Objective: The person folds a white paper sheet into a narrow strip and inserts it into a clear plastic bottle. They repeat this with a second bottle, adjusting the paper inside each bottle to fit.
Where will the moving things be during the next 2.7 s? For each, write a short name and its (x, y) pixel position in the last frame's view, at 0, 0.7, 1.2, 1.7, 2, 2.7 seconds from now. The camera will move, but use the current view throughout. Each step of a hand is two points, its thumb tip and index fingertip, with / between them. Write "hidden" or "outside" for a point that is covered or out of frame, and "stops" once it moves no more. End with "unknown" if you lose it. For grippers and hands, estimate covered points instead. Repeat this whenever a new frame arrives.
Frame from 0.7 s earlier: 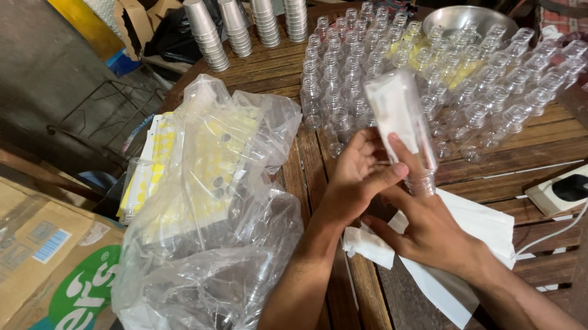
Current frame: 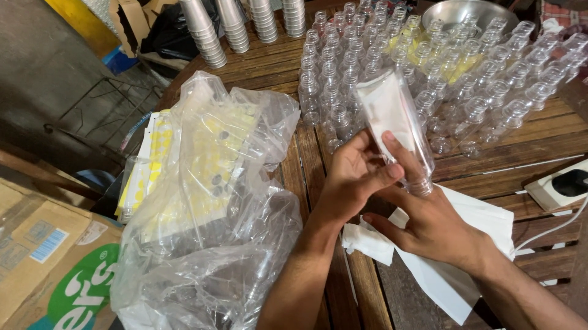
clear plastic bottle: (395, 128) (403, 125) (392, 129) (378, 126) (385, 117) (381, 135)
folded white paper strip: (388, 114) (392, 108) (383, 115) (366, 121) (378, 114) (370, 121)
left hand: (398, 174)/(395, 136) (409, 179)/(405, 130) (402, 182)/(393, 132) (390, 174)/(379, 125) (384, 164)/(379, 125) (394, 173)/(400, 134)
right hand: (368, 220)/(359, 188) (372, 213)/(369, 194) (367, 221)/(362, 207) (362, 228)/(354, 211) (362, 226)/(355, 211) (362, 223)/(355, 201)

